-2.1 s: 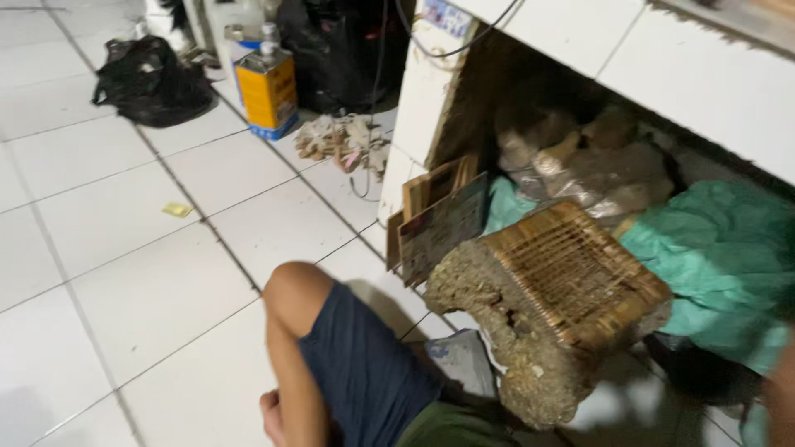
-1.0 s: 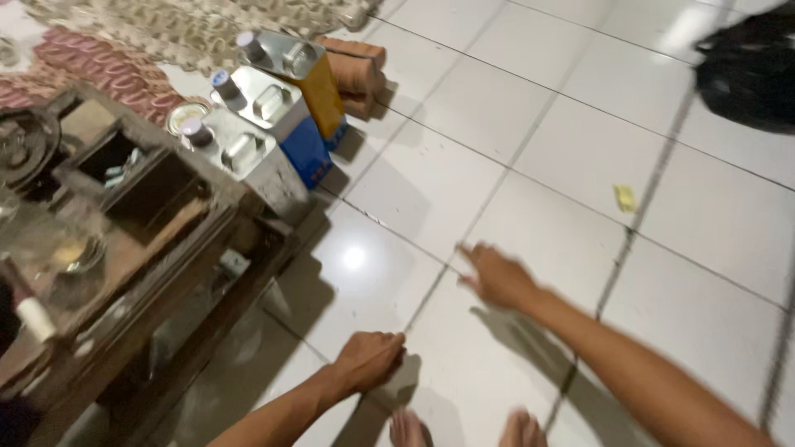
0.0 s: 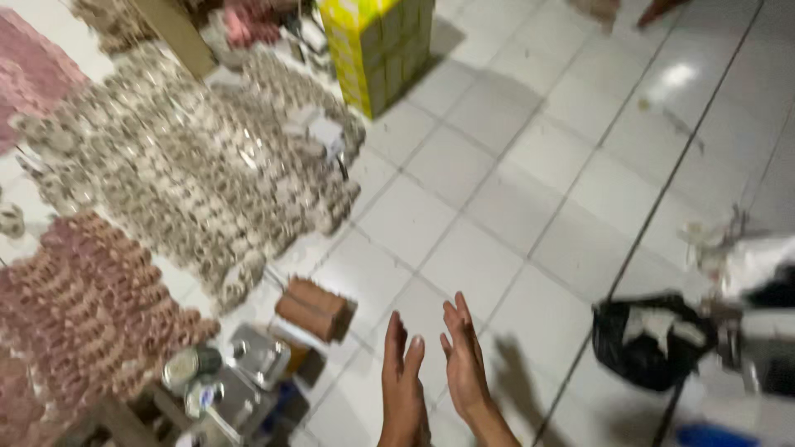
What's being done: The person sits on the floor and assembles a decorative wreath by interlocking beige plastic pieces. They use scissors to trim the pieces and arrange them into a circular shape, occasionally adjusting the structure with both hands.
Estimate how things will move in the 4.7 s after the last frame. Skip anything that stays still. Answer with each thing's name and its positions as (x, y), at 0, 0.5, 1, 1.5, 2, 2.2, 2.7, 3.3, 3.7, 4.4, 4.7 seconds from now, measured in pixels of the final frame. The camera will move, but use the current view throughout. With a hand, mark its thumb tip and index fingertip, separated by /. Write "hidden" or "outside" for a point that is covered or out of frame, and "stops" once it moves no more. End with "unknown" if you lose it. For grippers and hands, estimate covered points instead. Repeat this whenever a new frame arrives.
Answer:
large ring of strung beige strap pieces: hidden outside outside outside outside outside (132, 15) outside outside outside outside
left hand: (416, 339)/(394, 318) outside outside outside outside outside (144, 4)/(170, 20) outside outside outside outside
right hand: (462, 319)/(460, 295) outside outside outside outside outside outside/(121, 15) outside outside outside outside

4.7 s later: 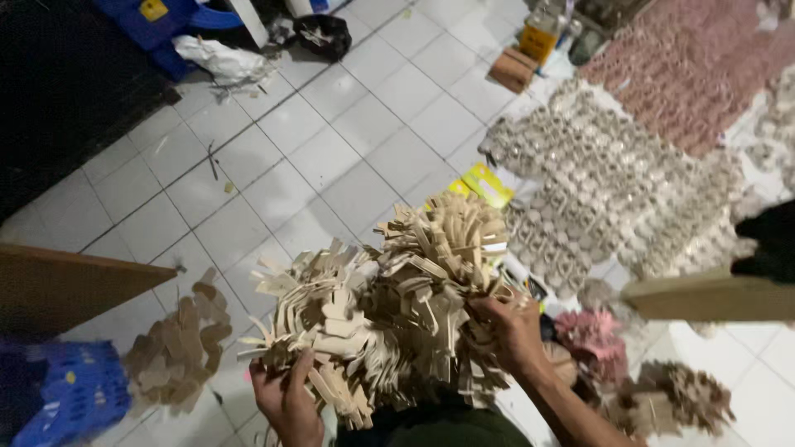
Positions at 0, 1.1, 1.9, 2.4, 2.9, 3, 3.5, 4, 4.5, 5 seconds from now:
large ring of strung beige strap pieces: (388, 310) outside outside outside outside (477, 6) (466, 20) (484, 32) (478, 47) (465, 46)
left hand: (305, 355)/(282, 344) outside outside outside outside outside outside/(470, 25) (455, 4)/(459, 21) outside/(483, 7) (513, 10)/(514, 21)
right hand: (480, 299)/(480, 300) outside outside outside outside outside (461, 6)/(464, 19) (480, 11)/(493, 11) (474, 22)/(484, 27) (454, 13)/(442, 18)

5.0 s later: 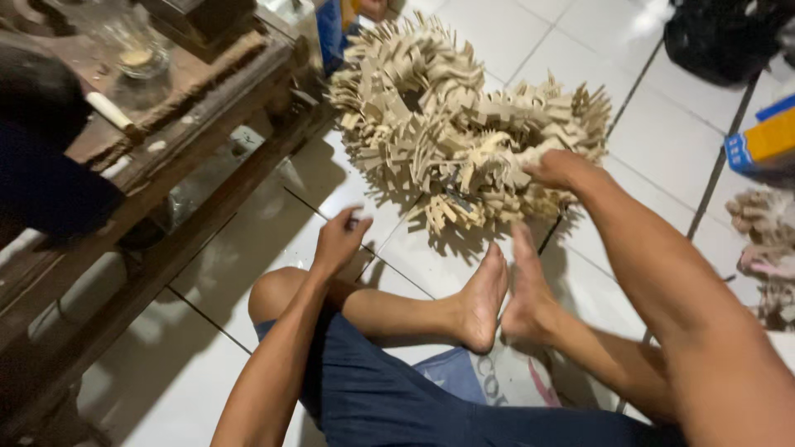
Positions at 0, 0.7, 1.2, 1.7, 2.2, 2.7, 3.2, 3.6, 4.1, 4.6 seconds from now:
large ring of strung beige strap pieces: (462, 134) (460, 140) (435, 129) (431, 142) (433, 138) (432, 145) (428, 149) (428, 148) (419, 140) (476, 134)
left hand: (372, 218)/(364, 204) (434, 180)/(430, 167) (446, 175)/(437, 166) (452, 183)/(439, 186) (440, 195)/(428, 206) (425, 223)/(447, 220) (435, 220)/(440, 229) (441, 225)/(449, 199) (444, 203)/(448, 211) (464, 198)/(467, 197)
right hand: (515, 176)/(534, 169) (458, 187)/(486, 157) (475, 195)/(484, 169) (469, 192)/(479, 167) (474, 181)/(467, 187) (459, 244)/(473, 196) (456, 204)/(469, 177) (497, 190)/(493, 183) (459, 218)/(462, 219) (463, 216)/(463, 205)

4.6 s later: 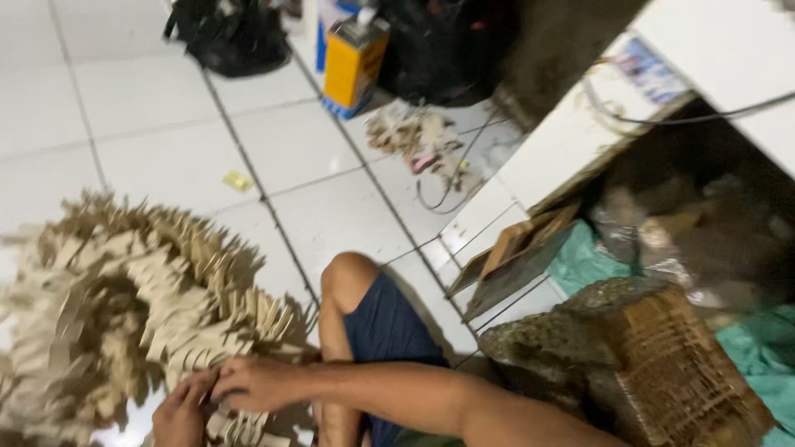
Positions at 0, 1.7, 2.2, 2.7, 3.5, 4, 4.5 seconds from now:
large ring of strung beige strap pieces: (130, 323) (103, 383) (97, 400) (94, 410) (105, 402) (100, 393) (101, 392)
black scissors: hidden hidden (290, 352) (256, 395) (328, 325) (343, 240) (320, 237)
left hand: (201, 373)/(203, 365) (223, 374)/(230, 369) (205, 398)/(199, 394) (200, 424)/(194, 423) (213, 428)/(207, 429) (207, 444)/(196, 446) outside

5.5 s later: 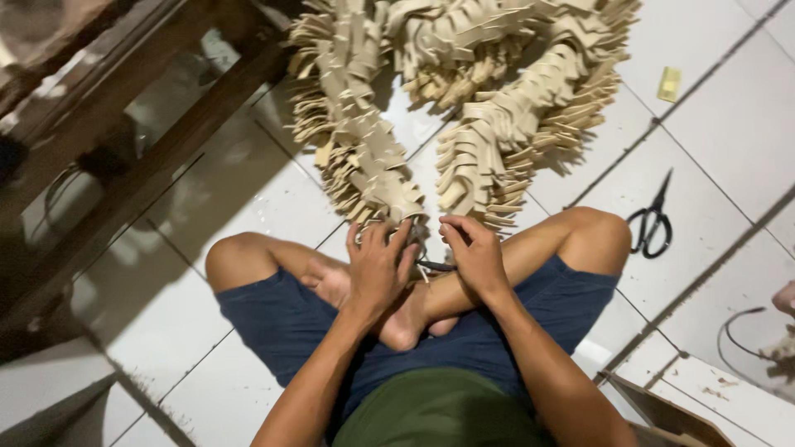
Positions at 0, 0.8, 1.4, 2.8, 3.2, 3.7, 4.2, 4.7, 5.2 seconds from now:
large ring of strung beige strap pieces: (450, 102) (453, 112) (459, 106) (448, 80) stops
small bunch of beige strap pieces: hidden hidden hidden (470, 128) (386, 131) (214, 291) (223, 282) (223, 282) (216, 281)
left hand: (415, 247)/(408, 221) (472, 199)/(469, 188) (473, 185)/(482, 183) (441, 167)/(447, 166) (362, 191)/(369, 195) (229, 311)/(214, 309) (243, 317)/(248, 312) (247, 308)/(248, 308) (240, 303)/(245, 297)
right hand: (446, 228)/(442, 221) (477, 153)/(485, 112) (522, 177)/(535, 169) (494, 187)/(503, 164) (427, 195)/(431, 165) (290, 285)/(280, 259) (289, 301)/(280, 291) (282, 271)/(277, 277) (269, 292)/(267, 277)

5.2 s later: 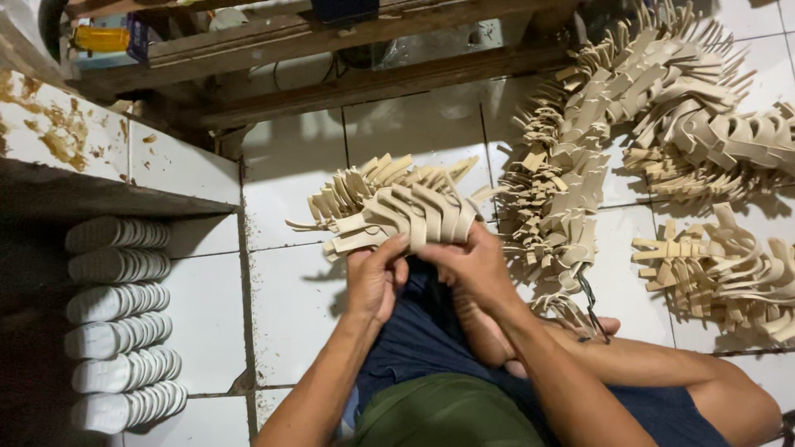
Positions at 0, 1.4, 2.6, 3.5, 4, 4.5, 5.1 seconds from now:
small bunch of beige strap pieces: (395, 207) (407, 198) (417, 214) (441, 201) (446, 174) (431, 202) (418, 221)
left hand: (401, 237)/(404, 234) (392, 239)/(410, 231) (416, 252)/(449, 258) (444, 181)/(456, 194) (427, 211)/(432, 188) (382, 162)/(418, 183) (375, 175)/(405, 194)
right hand: (428, 245)/(430, 232) (443, 218)/(448, 208) (430, 261)/(431, 237) (485, 192)/(485, 204) (440, 215)/(441, 210) (460, 180)/(459, 195) (431, 182)/(429, 202)

